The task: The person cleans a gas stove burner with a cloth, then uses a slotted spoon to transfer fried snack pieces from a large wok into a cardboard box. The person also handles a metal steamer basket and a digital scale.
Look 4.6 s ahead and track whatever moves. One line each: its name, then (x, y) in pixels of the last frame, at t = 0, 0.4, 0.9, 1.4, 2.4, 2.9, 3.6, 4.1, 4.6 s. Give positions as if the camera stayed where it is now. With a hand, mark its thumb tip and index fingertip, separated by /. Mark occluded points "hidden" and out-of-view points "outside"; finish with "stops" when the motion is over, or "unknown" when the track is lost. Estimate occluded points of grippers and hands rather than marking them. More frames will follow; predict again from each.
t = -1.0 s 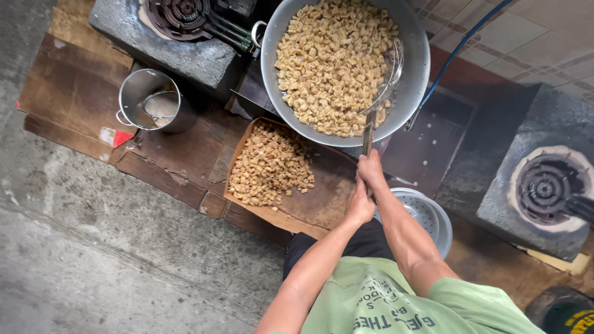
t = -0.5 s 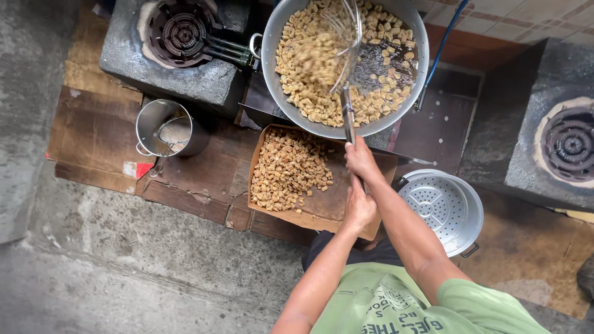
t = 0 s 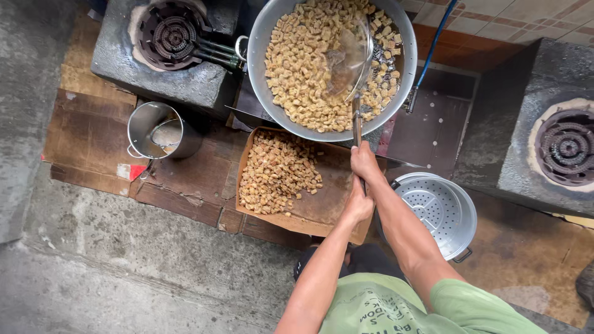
long-handled wire skimmer: (357, 88) (399, 95) (348, 109) (317, 88) (346, 123) (307, 107) (302, 111) (301, 97) (265, 108)
left hand: (376, 192)/(355, 166) (389, 205)/(384, 179) (310, 212)/(312, 179) (289, 205)/(286, 170) (284, 206)/(294, 182) (222, 181)/(238, 154) (229, 191)/(245, 163) (215, 190)/(226, 160) (182, 193)/(199, 161)
right hand: (354, 144)/(360, 146) (381, 160)/(389, 156) (321, 164)/(329, 165) (298, 151)/(304, 153) (304, 170)/(313, 170) (260, 147)/(269, 149) (261, 152)/(266, 155) (246, 145)/(249, 148) (216, 147)/(219, 149)

